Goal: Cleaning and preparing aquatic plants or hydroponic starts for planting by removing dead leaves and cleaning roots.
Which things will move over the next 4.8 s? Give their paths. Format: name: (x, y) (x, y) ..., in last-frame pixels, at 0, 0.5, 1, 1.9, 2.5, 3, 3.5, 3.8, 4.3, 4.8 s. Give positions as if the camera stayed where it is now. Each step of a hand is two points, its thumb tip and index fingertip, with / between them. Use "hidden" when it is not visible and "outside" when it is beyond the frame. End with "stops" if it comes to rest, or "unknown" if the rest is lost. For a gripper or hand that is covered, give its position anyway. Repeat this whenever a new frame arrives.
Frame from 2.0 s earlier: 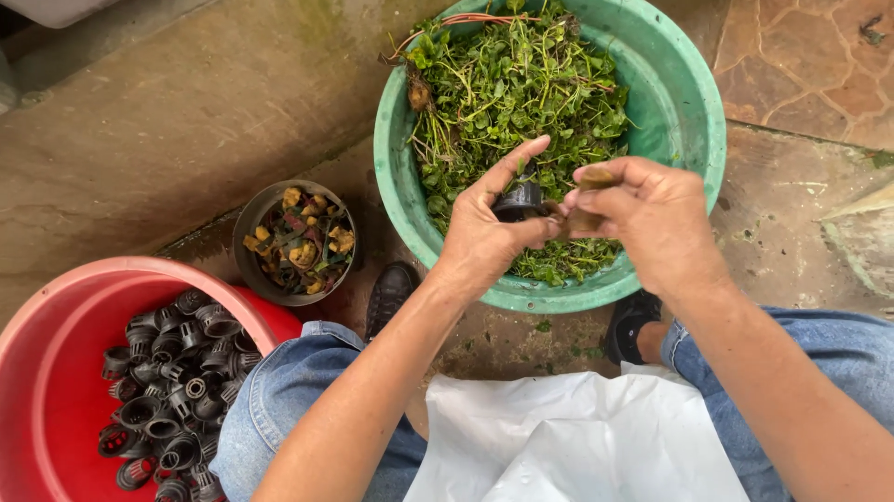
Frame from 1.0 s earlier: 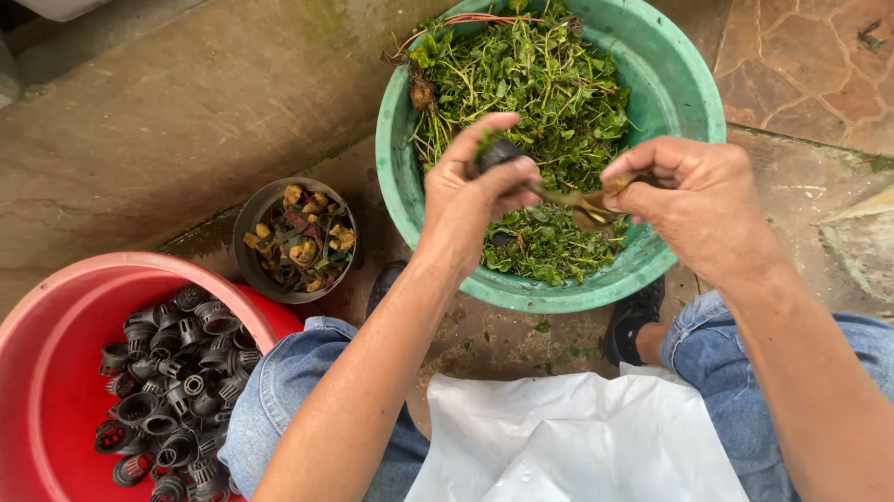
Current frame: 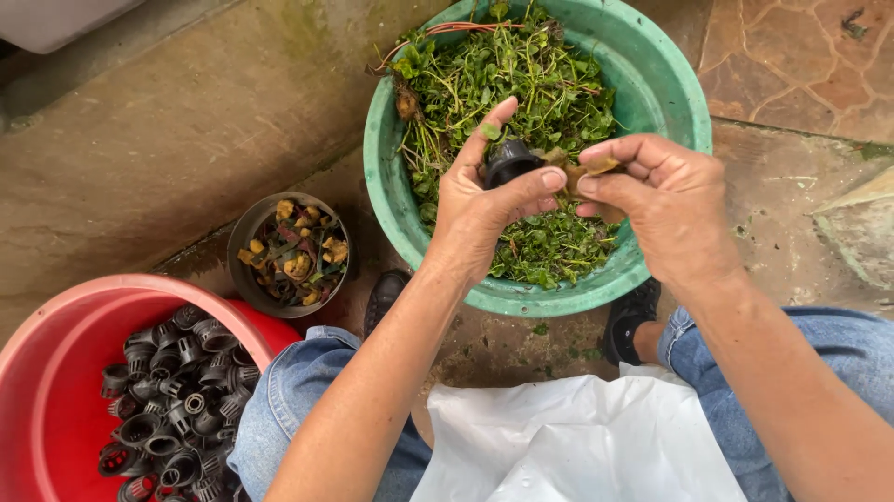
black plastic net pot: (510, 163) (501, 163) (489, 160) (511, 163) (490, 173) (519, 183) (527, 210) (503, 216) (495, 228) (488, 238)
brown fabric wick strip: (576, 173) (564, 185) (564, 188) (574, 173) (626, 163) (605, 201) (579, 169) (579, 172) (288, 286) hidden
left hand: (551, 184)/(517, 106) (531, 194)/(510, 109) (526, 192)/(507, 105) (532, 206)/(529, 107) (516, 178)/(496, 125) (568, 205)/(571, 178) (550, 184)/(559, 181) (537, 218)/(546, 207) (551, 249)/(534, 225) (465, 203)/(493, 206)
right hand: (592, 176)/(587, 158) (591, 187)/(586, 168) (605, 182)/(599, 165) (615, 173)/(594, 140) (648, 137)/(630, 140) (603, 169)/(598, 189) (602, 179)/(590, 163) (619, 140)/(610, 141) (288, 260)/(290, 259) (373, 195)/(361, 181)

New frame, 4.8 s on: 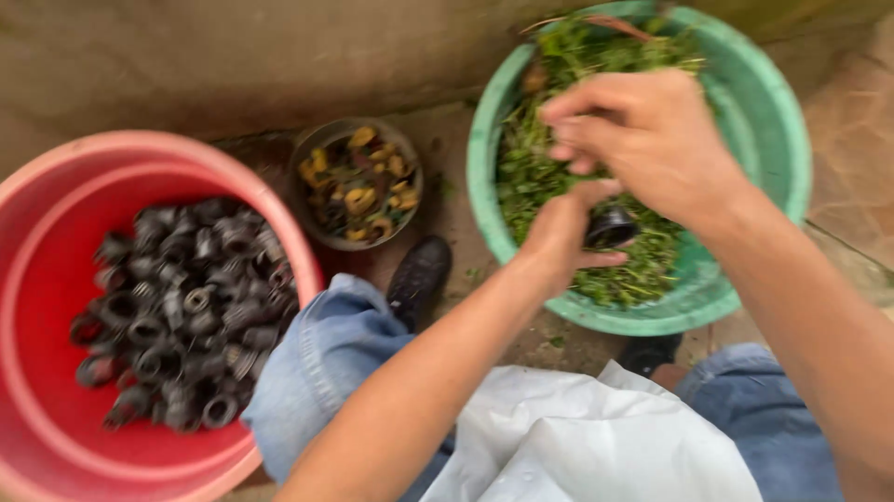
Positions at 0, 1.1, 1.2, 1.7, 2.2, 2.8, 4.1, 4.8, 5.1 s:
black plastic net pot: (609, 229) (689, 179) (671, 161) (733, 208) (816, 259) (588, 233) hidden hidden hidden
large bunch of leafy greens: hidden hidden hidden hidden hidden hidden (648, 273) (705, 231) (702, 229)
left hand: (606, 185)/(625, 200) (679, 153)/(686, 137) (678, 149)/(681, 120) (702, 235)/(755, 106) (630, 216)/(640, 176) (544, 194)/(541, 181) (611, 169)/(615, 134) (622, 244)/(644, 209) (615, 176)/(610, 185)
right hand: (568, 138)/(553, 120) (706, 226)/(706, 203) (741, 221)/(740, 193) (735, 220)/(756, 170) (792, 268)/(819, 264) (616, 251)/(601, 224) (671, 267)/(671, 255) (746, 224)/(720, 208) (763, 225)/(724, 202)

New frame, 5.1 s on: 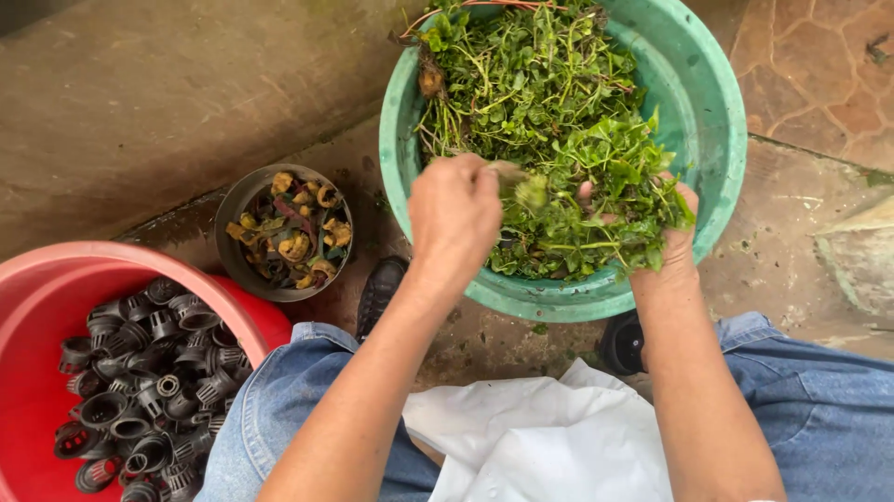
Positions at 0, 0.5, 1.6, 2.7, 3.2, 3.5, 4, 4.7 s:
large bunch of leafy greens: (608, 192) (587, 84) hidden hidden hidden hidden hidden hidden
pale tuft of roots: (503, 170) (480, 142) (511, 160) (572, 76) stops
small bunch of green sprigs: hidden hidden hidden (553, 211) (617, 169) (617, 79) hidden hidden
leafy plant clump with brown roots: hidden hidden hidden hidden hidden hidden (577, 239) (642, 191)
left hand: (490, 170)/(493, 179) (481, 143)/(477, 154) (474, 152)/(489, 159) (461, 159)/(461, 146) (475, 163)/(480, 160) (475, 156)/(480, 149) (474, 156)/(478, 151) (474, 147)/(477, 139)
right hand: (660, 174)/(620, 160) (626, 69)/(634, 58) (539, 187)/(529, 176) (535, 224)/(534, 203) (639, 168)/(638, 157) (605, 125)/(642, 80) (581, 248)/(576, 221) (690, 191)/(681, 160)

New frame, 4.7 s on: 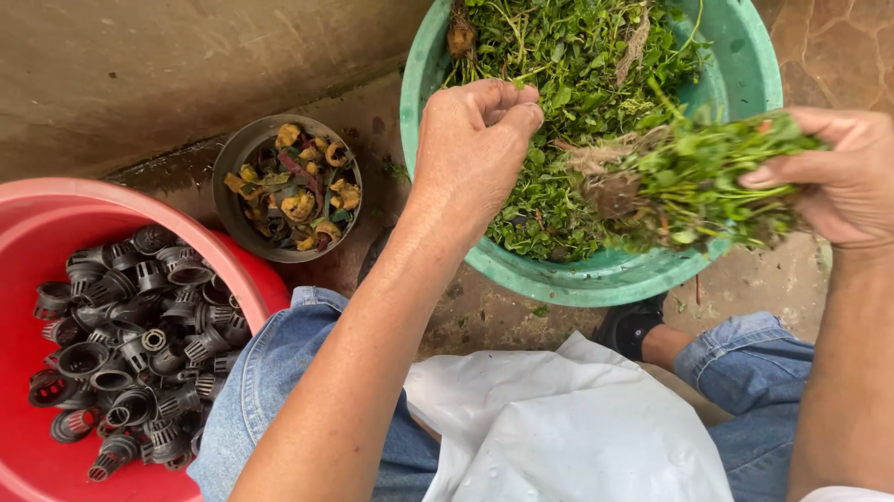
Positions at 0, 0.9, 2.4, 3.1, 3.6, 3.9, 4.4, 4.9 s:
green plant with brown foam root plug: hidden hidden (598, 169) (659, 173) (676, 168) (686, 165) (705, 159) (690, 133)
left hand: (534, 108)/(536, 100) (531, 107)/(532, 106) (526, 111)/(528, 100) (565, 136)/(567, 138) (548, 162)/(547, 165) (552, 186)/(549, 186) (624, 146)/(606, 160) (639, 139)/(638, 135)
right hand: (746, 184)/(741, 150) (520, 195)/(552, 133) (593, 195)/(598, 169) (692, 172)/(644, 171) (632, 182)/(629, 158) (520, 223)/(523, 182) (661, 191)/(685, 145) (664, 164)/(689, 107)

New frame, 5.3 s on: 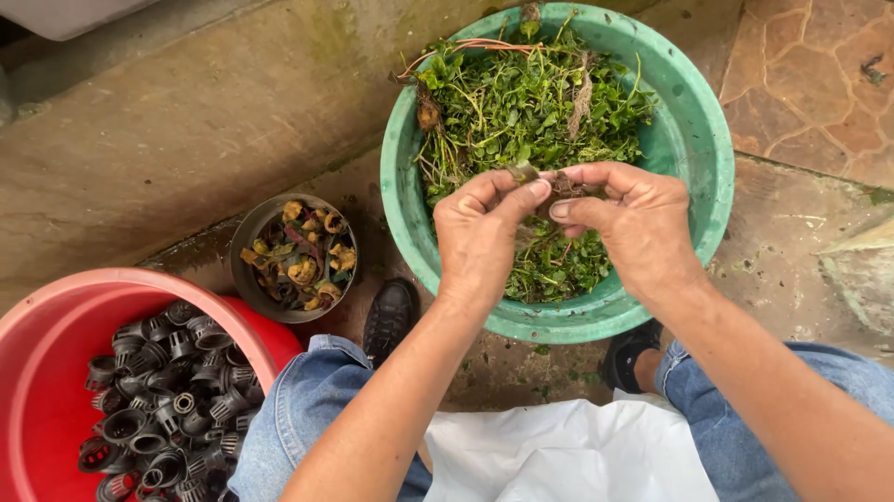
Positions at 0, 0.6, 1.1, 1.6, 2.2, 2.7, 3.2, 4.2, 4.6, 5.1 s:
green plant with brown foam root plug: (566, 187) (554, 184) (560, 206) (576, 190) (567, 197) (626, 176) (651, 98) (692, 65) (719, 63) (593, 99)
gray-green fabric wick strip: (525, 174) (510, 168) (547, 182) (545, 161) (530, 169) (502, 192) (486, 199) (528, 225) (530, 226) (483, 222)
left hand: (543, 189)/(542, 183) (522, 171)/(520, 174) (548, 205)/(561, 182) (561, 185)/(548, 168) (543, 175)/(541, 184) (508, 182)/(509, 171) (487, 187)/(494, 182) (525, 202)/(540, 203) (540, 242)/(545, 208) (497, 229)/(498, 202)
right hand: (564, 204)/(563, 175) (582, 193)/(581, 165) (572, 194)/(568, 179) (582, 183)/(584, 175) (579, 177)/(572, 179) (626, 165)/(626, 163) (693, 80)/(684, 76) (781, 40)/(776, 52) (808, 44)/(804, 58) (656, 91)/(652, 77)

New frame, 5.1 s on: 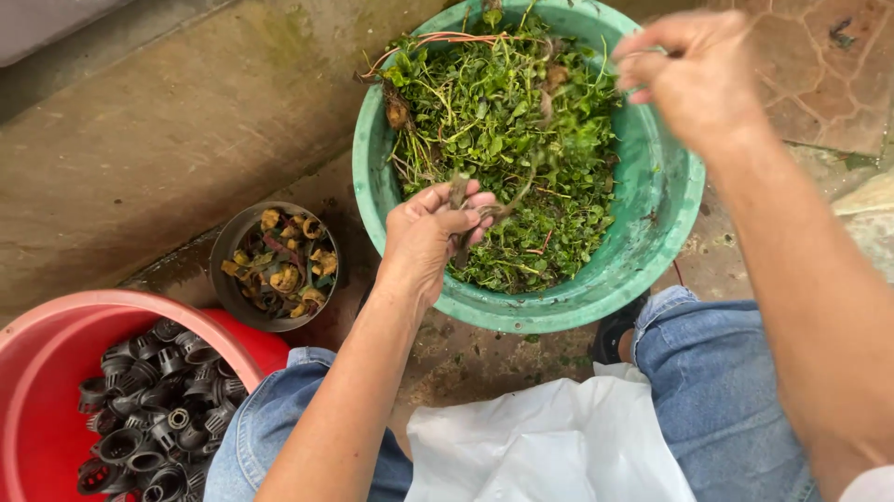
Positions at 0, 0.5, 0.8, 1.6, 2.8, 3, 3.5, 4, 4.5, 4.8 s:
gray-green fabric wick strip: (460, 212) (469, 174) (476, 175) (496, 182) (411, 148) (430, 151) (406, 140) (435, 152) (383, 138) (398, 130)
left hand: (474, 218)/(473, 190) (493, 208)/(482, 149) (498, 211)/(493, 164) (492, 172)/(500, 178) (409, 147)/(414, 145) (439, 154)/(440, 149) (405, 142)/(414, 141) (427, 151)/(436, 152) (366, 129)/(374, 126) (393, 129)/(401, 113)
right hand: (623, 63)/(618, 50) (521, 183)/(517, 181) (522, 169)/(518, 170) (527, 151)/(519, 145) (519, 140)/(514, 119) (479, 168)/(472, 150) (562, 121)/(557, 110) (480, 169)/(475, 149) (604, 84)/(597, 77) (499, 141)/(483, 108)

